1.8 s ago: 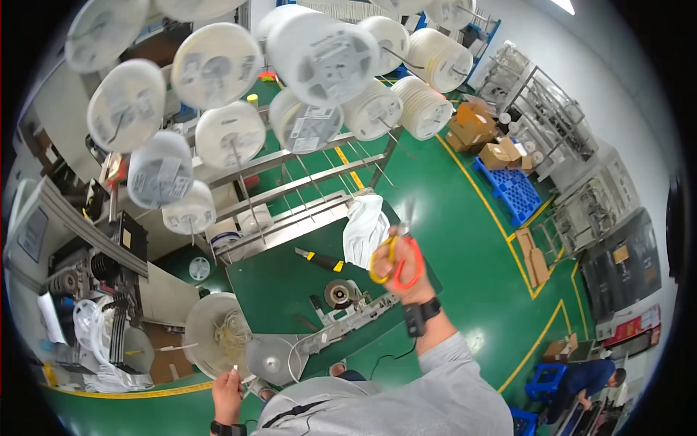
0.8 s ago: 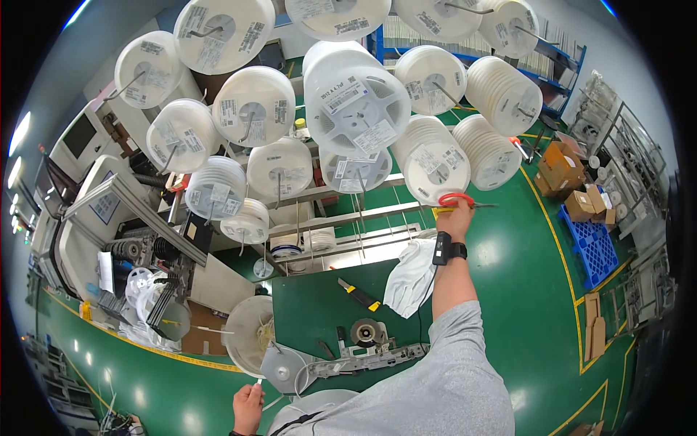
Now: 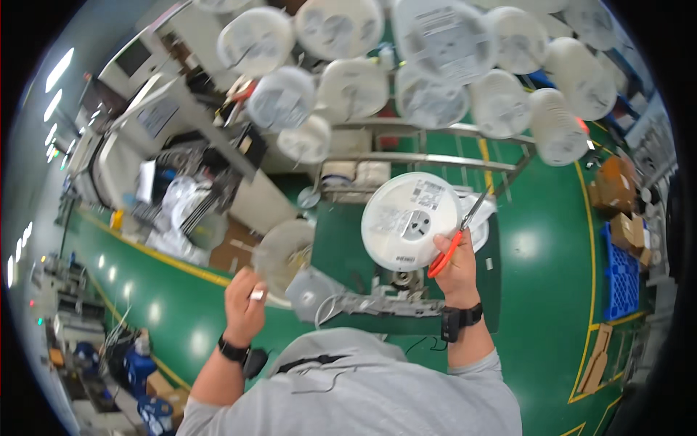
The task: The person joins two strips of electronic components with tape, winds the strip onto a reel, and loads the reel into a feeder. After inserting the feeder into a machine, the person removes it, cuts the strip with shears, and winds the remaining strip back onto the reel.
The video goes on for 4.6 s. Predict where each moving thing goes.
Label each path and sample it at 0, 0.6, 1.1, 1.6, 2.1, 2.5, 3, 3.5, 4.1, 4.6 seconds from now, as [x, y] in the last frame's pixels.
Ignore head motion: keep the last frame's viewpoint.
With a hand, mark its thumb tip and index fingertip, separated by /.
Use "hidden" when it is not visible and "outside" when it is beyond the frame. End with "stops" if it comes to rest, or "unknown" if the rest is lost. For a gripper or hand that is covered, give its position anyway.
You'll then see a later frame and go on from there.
red and yellow scissors: [456, 239] [322, 282] [228, 273] [223, 269] [217, 285] [234, 269] [210, 278] [220, 256] [231, 255] [252, 239]
white labelled component reel: [412, 221] [239, 284] [152, 254] [142, 249] [145, 270] [142, 266] [133, 261] [123, 254] [131, 257] [175, 219]
white component tape strip: [257, 294] [239, 268] [188, 247] [172, 265] [183, 292] [177, 290] [175, 290] [165, 288] [173, 286] [151, 265]
left hand: [262, 283]/[257, 293] [243, 262]/[252, 251] [189, 248]/[200, 239] [179, 260]/[174, 248] [190, 281]/[184, 277] [186, 280]/[178, 273] [183, 284]/[178, 276] [173, 280]/[169, 271] [176, 277]/[170, 274] [155, 257]/[154, 256]
right hand: [440, 237]/[446, 213] [301, 293]/[314, 267] [215, 279]/[231, 259] [216, 270]/[219, 257] [219, 287]/[207, 273] [229, 275]/[227, 258] [211, 279]/[199, 267] [217, 264]/[220, 245] [223, 262]/[235, 243] [245, 224]/[257, 201]

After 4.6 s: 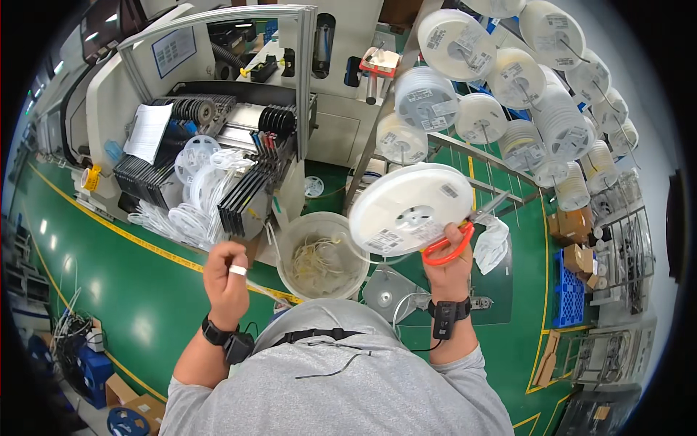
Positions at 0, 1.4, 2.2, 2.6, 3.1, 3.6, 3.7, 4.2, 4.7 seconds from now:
red and yellow scissors: [450, 243] [456, 215] [338, 252] [350, 259] [355, 264] [283, 300] [270, 313] [406, 297] [400, 222]
white labelled component reel: [412, 210] [455, 241] [264, 263] [297, 253] [309, 240] [262, 327] [251, 345] [257, 347] [239, 362]
white component tape strip: [237, 270] [240, 292] [229, 219] [252, 183] [297, 197] [342, 211] [351, 214] [366, 230] [322, 253]
left hand: [246, 256]/[247, 255] [236, 284]/[236, 278] [230, 220]/[241, 231] [261, 182]/[284, 188] [318, 178]/[320, 194] [351, 228]/[349, 237] [360, 220]/[365, 226] [373, 234]/[389, 229] [330, 253]/[342, 254]
right hand: [452, 228]/[453, 205] [437, 213]/[449, 195] [322, 248]/[326, 225] [331, 255]/[320, 245] [341, 266]/[339, 244] [286, 314]/[276, 306] [270, 329]/[264, 315] [370, 310]/[380, 289] [369, 220]/[386, 208]

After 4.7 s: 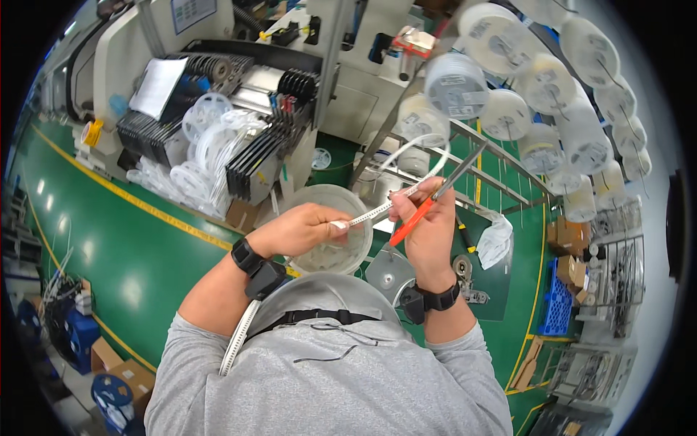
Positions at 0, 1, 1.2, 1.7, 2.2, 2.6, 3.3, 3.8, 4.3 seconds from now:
red and yellow scissors: [429, 203] [370, 257] [363, 260] [356, 256] [360, 258] [363, 258] [407, 247] [420, 220] [423, 220]
white labelled component reel: [239, 338] [230, 331] [228, 332] [225, 333] [227, 333] [232, 332] [266, 355] [271, 349] [217, 241]
white component tape strip: [340, 226] [328, 214] [326, 215] [321, 214] [327, 216] [331, 217] [324, 221] [322, 214] [302, 160]
left hand: [350, 227]/[360, 229] [339, 210]/[339, 212] [337, 212]/[337, 212] [331, 211]/[330, 212] [337, 211]/[336, 212] [340, 213]/[339, 216] [336, 215]/[338, 220] [331, 210]/[337, 221] [309, 156]/[317, 169]
right hand: [398, 196]/[416, 186] [348, 281]/[354, 256] [338, 280]/[346, 255] [331, 276]/[341, 257] [336, 272]/[346, 262] [341, 270]/[349, 264] [396, 250]/[400, 238] [422, 225]/[428, 211] [426, 57]/[427, 54]

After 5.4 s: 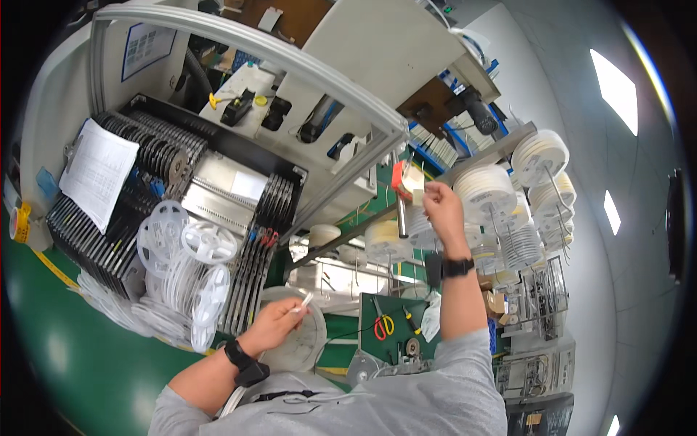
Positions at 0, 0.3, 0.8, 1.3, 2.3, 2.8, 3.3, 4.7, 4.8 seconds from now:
white labelled component reel: [232, 402] [264, 418] outside outside outside outside outside outside outside
white component tape strip: [296, 310] [341, 318] [409, 378] [420, 396] [359, 389] [377, 375] [382, 378] [376, 380] [376, 380]
yellow splice tape piece: [419, 196] [368, 317] [416, 380] [427, 393] [369, 391] [404, 382] [408, 371] [399, 369] [399, 368]
left hand: [305, 310]/[310, 317] [352, 327]/[349, 322] [418, 382]/[414, 381] [426, 399]/[425, 395] [368, 389]/[365, 390] [384, 378]/[390, 366] [390, 379]/[400, 365] [381, 380]/[393, 364] [381, 381]/[392, 365]
right hand: [426, 201]/[425, 190] [378, 317]/[377, 300] [420, 377]/[410, 371] [427, 394]/[423, 392] [370, 394]/[370, 389] [406, 384]/[406, 379] [408, 375]/[410, 368] [402, 374]/[405, 368] [401, 374]/[405, 368]

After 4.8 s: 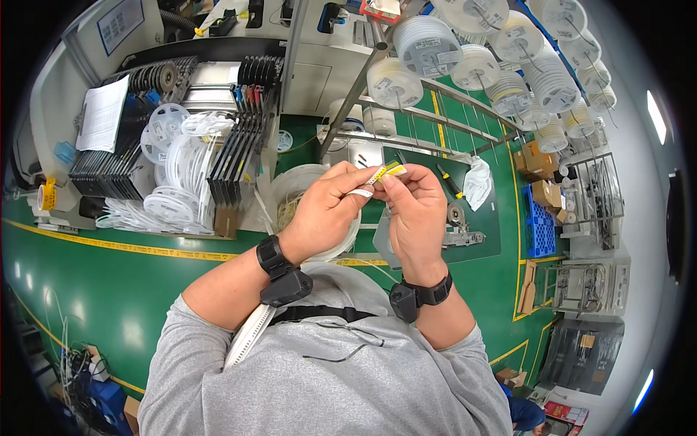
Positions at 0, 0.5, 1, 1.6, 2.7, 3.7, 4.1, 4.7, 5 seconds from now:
white labelled component reel: [248, 336] [248, 336] [252, 336] [269, 339] [289, 339] [279, 336] [272, 340] [235, 337] [216, 328]
white component tape strip: [360, 193] [359, 195] [360, 193] [368, 200] [400, 214] [380, 210] [361, 204] [374, 180] [356, 183]
yellow splice tape piece: [389, 171] [387, 172] [387, 171] [393, 188] [421, 203] [390, 208] [377, 206] [358, 212] [343, 210]
left hand: [366, 192]/[380, 170] [363, 193]/[379, 171] [365, 193]/[379, 170] [383, 199]/[395, 183] [402, 214]/[411, 205] [386, 207]/[398, 203] [372, 205]/[381, 208] [349, 213]/[360, 218] [330, 210]/[338, 214]
right hand: [391, 177]/[396, 168] [391, 178]/[394, 169] [391, 175]/[393, 167] [409, 173]/[404, 174] [420, 205]/[420, 200] [401, 221]/[404, 216] [368, 219]/[368, 203] [390, 162]/[387, 152] [364, 166]/[373, 168]

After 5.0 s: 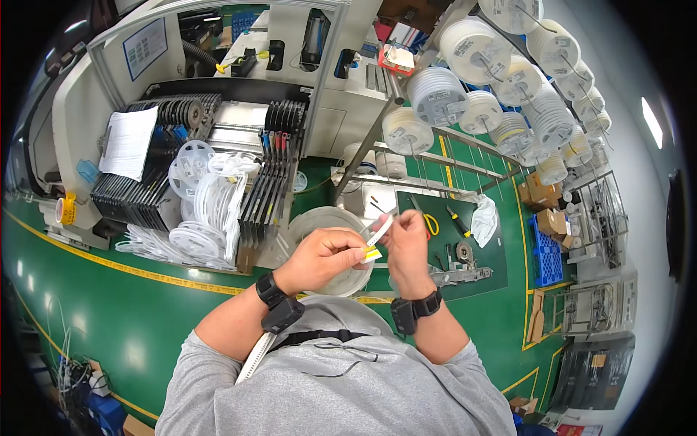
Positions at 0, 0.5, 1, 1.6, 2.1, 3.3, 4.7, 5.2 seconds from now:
white labelled component reel: [255, 356] [240, 340] [234, 340] [235, 345] [236, 345] [244, 359] [378, 414] [358, 415]
white component tape strip: [380, 230] [405, 227] [397, 230] [391, 229] [396, 232] [380, 233] [388, 268] [361, 263]
yellow splice tape piece: [371, 255] [371, 255] [369, 251] [366, 252] [368, 254] [358, 257] [405, 273] [392, 277]
left hand: [361, 255]/[367, 258] [360, 255]/[366, 259] [358, 255]/[366, 252] [354, 255]/[362, 254] [358, 257]/[364, 257] [353, 255]/[351, 265] [394, 277]/[393, 283] [391, 277]/[391, 291]
right hand: [387, 216]/[395, 217] [399, 231]/[388, 227] [389, 235]/[383, 229] [380, 235]/[375, 230] [381, 239]/[378, 235] [364, 244]/[363, 243] [409, 280]/[402, 267] [402, 275]/[398, 269]

